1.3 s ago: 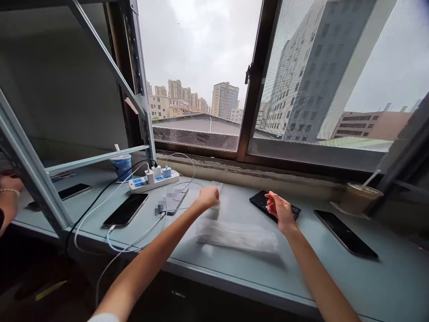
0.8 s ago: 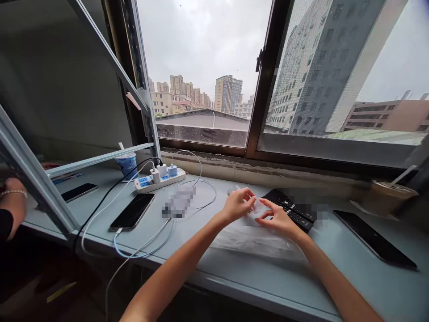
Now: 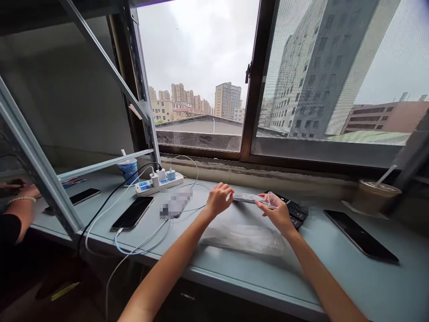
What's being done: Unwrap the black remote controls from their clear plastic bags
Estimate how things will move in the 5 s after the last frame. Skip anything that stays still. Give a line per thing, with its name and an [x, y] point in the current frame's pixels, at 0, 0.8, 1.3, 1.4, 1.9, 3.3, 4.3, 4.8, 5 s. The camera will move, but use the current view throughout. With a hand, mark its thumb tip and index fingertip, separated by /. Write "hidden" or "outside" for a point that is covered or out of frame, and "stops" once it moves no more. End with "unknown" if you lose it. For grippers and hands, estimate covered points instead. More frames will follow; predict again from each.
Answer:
black remote control: [243, 198] [244, 206] [232, 198] [232, 199] [237, 197] [236, 202] [234, 201] [236, 201] [233, 198]
single clear plastic sleeve: [247, 198] [248, 206] [242, 195] [241, 197] [244, 197] [243, 203] [241, 202] [244, 203] [238, 200]
left hand: [233, 194]/[236, 196] [239, 212]/[243, 201] [232, 202]/[231, 197] [236, 204]/[232, 197] [243, 207]/[237, 197] [243, 211]/[239, 200] [242, 210]/[239, 199] [235, 207]/[235, 198] [233, 204]/[234, 196]
right hand: [256, 201]/[263, 202] [257, 204]/[262, 204] [269, 196]/[267, 192] [267, 197]/[264, 195] [260, 200]/[257, 206] [256, 205]/[254, 209] [255, 204]/[255, 211] [255, 205]/[254, 207] [259, 203]/[257, 207]

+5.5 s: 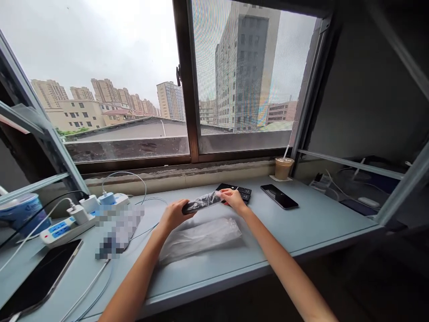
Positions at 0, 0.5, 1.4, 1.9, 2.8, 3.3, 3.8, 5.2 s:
black remote control: [196, 204] [196, 204] [225, 190] [223, 193] [211, 203] [215, 205] [217, 203] [219, 205]
single clear plastic sleeve: [200, 202] [197, 203] [186, 195] [195, 194] [179, 181] [201, 199] [203, 214] [202, 238]
stack of clear plastic bags: [200, 239] [200, 239] [200, 239] [200, 239] [200, 239] [200, 239] [200, 239] [198, 248]
left hand: [193, 211]/[191, 207] [193, 211]/[190, 205] [179, 196]/[176, 198] [187, 201]/[186, 206] [175, 190]/[175, 192] [192, 200]/[187, 209] [196, 209]/[184, 221] [195, 252]/[200, 235]
right hand: [217, 194]/[216, 198] [213, 196]/[214, 198] [244, 180]/[241, 179] [239, 184]/[235, 181] [218, 214]/[217, 203] [214, 209]/[213, 206] [218, 206]/[217, 203] [214, 241]/[205, 230]

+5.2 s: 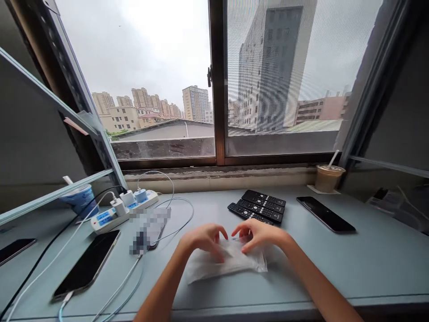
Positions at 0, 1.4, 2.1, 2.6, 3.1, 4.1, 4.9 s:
single clear plastic sleeve: [229, 249] [228, 215] stops
stack of clear plastic bags: [227, 261] hidden [194, 225] [199, 227] [199, 221] stops
right hand: [245, 255]/[233, 240] [253, 204]/[249, 204] [250, 215]/[247, 211] [247, 214]/[246, 211] [248, 216]/[246, 211] [245, 223]/[240, 208] [245, 220]/[242, 211]

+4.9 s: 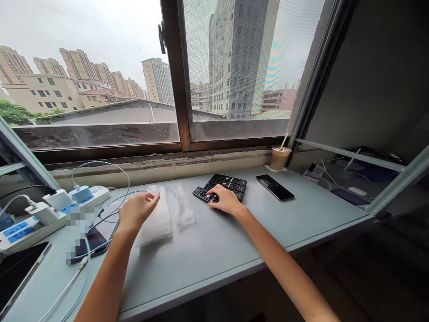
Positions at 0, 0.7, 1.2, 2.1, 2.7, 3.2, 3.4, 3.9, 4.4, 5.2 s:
black remote control: [209, 197] [210, 197] [212, 189] [203, 185] [205, 178] [203, 181] [203, 181] [204, 179] [208, 177] [207, 174]
single clear plastic sleeve: [183, 207] [178, 203] [174, 217] [161, 217] [161, 215] [168, 213] [164, 216] [163, 216] [165, 214] [166, 210]
left hand: [162, 194]/[158, 203] [175, 219]/[192, 211] [183, 201]/[185, 200] [174, 198]/[175, 199] [182, 196]/[187, 187] [176, 215]/[182, 208] [174, 210]/[180, 202] [178, 206]/[179, 204] [172, 209]/[180, 207] [175, 205]/[183, 199]
right hand: [210, 205]/[207, 196] [209, 206]/[209, 191] [212, 192]/[212, 177] [211, 189]/[208, 181] [223, 186]/[207, 183] [223, 189]/[205, 185] [223, 188]/[206, 186] [224, 187]/[207, 184] [225, 186]/[209, 184] [213, 182]/[216, 172]

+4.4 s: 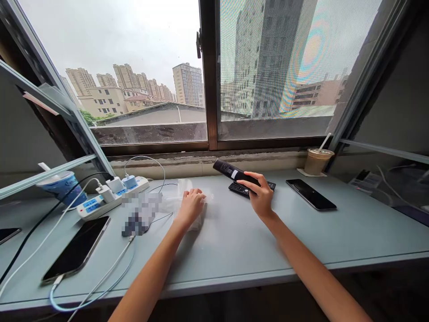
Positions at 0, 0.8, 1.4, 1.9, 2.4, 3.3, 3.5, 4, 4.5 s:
black remote control: [236, 174] [236, 172] [237, 180] [233, 189] [228, 193] [215, 204] [215, 202] [217, 196] [216, 200]
single clear plastic sleeve: [196, 206] [197, 202] [194, 199] [193, 200] [192, 205] [190, 204] [188, 202] [182, 195] [184, 198]
left hand: [199, 202]/[206, 201] [203, 198]/[210, 194] [212, 199]/[209, 193] [211, 200]/[211, 192] [213, 203]/[212, 202] [217, 204]/[216, 201] [218, 203]/[216, 199] [206, 197]/[208, 190] [211, 200]/[212, 199]
right hand: [254, 185]/[237, 181] [242, 180]/[244, 171] [253, 177]/[254, 173] [251, 178]/[251, 177] [245, 178]/[241, 184] [223, 208]/[216, 208] [224, 205]/[219, 207] [229, 198]/[223, 201] [226, 203]/[217, 198]

